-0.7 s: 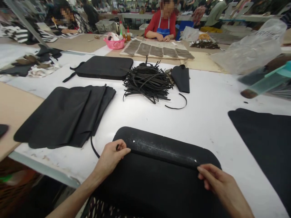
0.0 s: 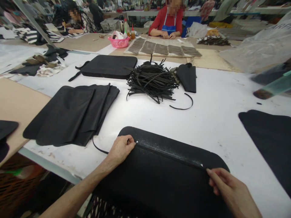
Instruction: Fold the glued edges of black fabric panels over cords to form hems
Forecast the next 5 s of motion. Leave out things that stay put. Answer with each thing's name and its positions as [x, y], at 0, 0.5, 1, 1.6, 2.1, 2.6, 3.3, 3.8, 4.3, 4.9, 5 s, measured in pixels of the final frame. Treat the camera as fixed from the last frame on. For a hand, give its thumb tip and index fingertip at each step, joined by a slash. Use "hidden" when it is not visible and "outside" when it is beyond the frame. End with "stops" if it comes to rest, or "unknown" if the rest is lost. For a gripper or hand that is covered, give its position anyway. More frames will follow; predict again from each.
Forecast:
thin black cord: [103, 151] [105, 151] [106, 151] [108, 149] [100, 158] [99, 161] [113, 155] [128, 152] [109, 152] [115, 158] [118, 158]
left hand: [134, 143]/[133, 147] [136, 143]/[133, 147] [135, 143]/[133, 147] [131, 148]/[137, 146] [124, 156]/[136, 147] [123, 157]/[135, 147] [141, 175]/[161, 168] [152, 177]/[165, 166] [124, 160]/[141, 152] [149, 172]/[150, 180] [152, 175]/[148, 183]
right hand: [208, 169]/[210, 182] [209, 170]/[212, 180] [208, 171]/[212, 183] [210, 171]/[212, 180] [210, 171]/[210, 179] [209, 170]/[212, 181] [206, 187]/[195, 169] [199, 186]/[185, 166] [206, 188]/[198, 170] [165, 177]/[160, 165] [157, 173]/[151, 162]

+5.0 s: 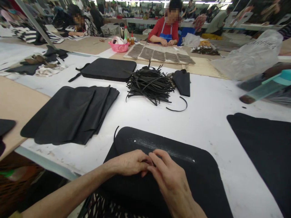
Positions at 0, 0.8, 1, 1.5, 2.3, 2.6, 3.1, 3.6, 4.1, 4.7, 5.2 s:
thin black cord: [118, 154] [166, 150] [166, 150] [166, 149] stops
left hand: [149, 168]/[146, 176] [140, 140]/[141, 146] [139, 137]/[139, 148] [137, 137]/[133, 139] [135, 136]/[135, 139] [134, 137]/[134, 139] [134, 137]/[133, 140] [134, 137]/[133, 140] [136, 142]/[141, 142] [135, 148]/[149, 142] [137, 149]/[149, 142]
right hand: [154, 165]/[149, 156] [197, 163]/[197, 169] [197, 163]/[199, 173] [196, 158]/[203, 171] [198, 158]/[200, 162] [197, 157]/[198, 162] [197, 156]/[198, 164] [197, 156]/[198, 164] [199, 157]/[200, 165] [199, 157]/[201, 165] [199, 157]/[202, 163]

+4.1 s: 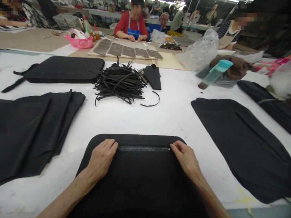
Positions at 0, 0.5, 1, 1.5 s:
thin black cord: [144, 145] [144, 145] [143, 145] [137, 146]
left hand: [109, 150]/[116, 147] [110, 156]/[125, 145] [111, 157]/[125, 145] [109, 158]/[122, 145]
right hand: [172, 145]/[174, 152] [172, 145]/[174, 152] [172, 145]/[175, 149] [156, 155]/[147, 146]

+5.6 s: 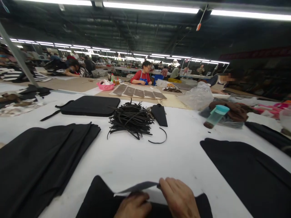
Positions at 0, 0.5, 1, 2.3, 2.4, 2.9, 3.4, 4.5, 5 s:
black fabric panel with glued slit: [143, 207] outside outside outside outside outside outside outside outside
left hand: [150, 216]/[154, 209] [156, 207]/[161, 213] [151, 207]/[152, 214] [129, 209]/[137, 203] [128, 207]/[137, 199] [132, 207]/[135, 210] [131, 210]/[134, 212] [122, 211]/[130, 207] [116, 211]/[127, 206]
right hand: [165, 185]/[159, 184] [168, 177]/[162, 171] [173, 211]/[170, 216] [146, 209]/[143, 210] [147, 210]/[143, 210] [149, 209]/[145, 210] [149, 212]/[144, 207] outside/[165, 214] outside/[185, 217]

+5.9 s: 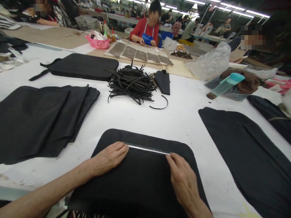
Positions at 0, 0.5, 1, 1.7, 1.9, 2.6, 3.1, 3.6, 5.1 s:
left hand: [123, 154]/[130, 151] [123, 154]/[130, 150] [124, 155]/[130, 153] [113, 152]/[119, 147] [112, 152]/[119, 147] [105, 153]/[121, 147] [105, 152]/[119, 144] [183, 185]/[184, 170] [180, 189]/[181, 172]
right hand: [175, 166]/[167, 156] [172, 165]/[165, 156] [137, 157]/[130, 153] [130, 153]/[123, 149] [128, 154]/[121, 147] [138, 168]/[136, 152] [186, 169]/[176, 158] [181, 148]/[184, 148] [188, 162]/[185, 152]

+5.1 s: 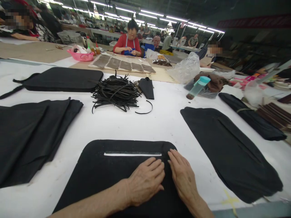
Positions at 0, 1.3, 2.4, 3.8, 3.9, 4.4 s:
black fabric panel with glued slit: [130, 180] [129, 177] [126, 175] [130, 176] stops
left hand: [164, 188]/[165, 171] [100, 153]/[109, 154] [107, 153]/[107, 154] [107, 148]/[108, 151] stops
right hand: [171, 160]/[169, 151] [135, 160]/[131, 158] [116, 150]/[115, 153] [138, 148]/[137, 153] stops

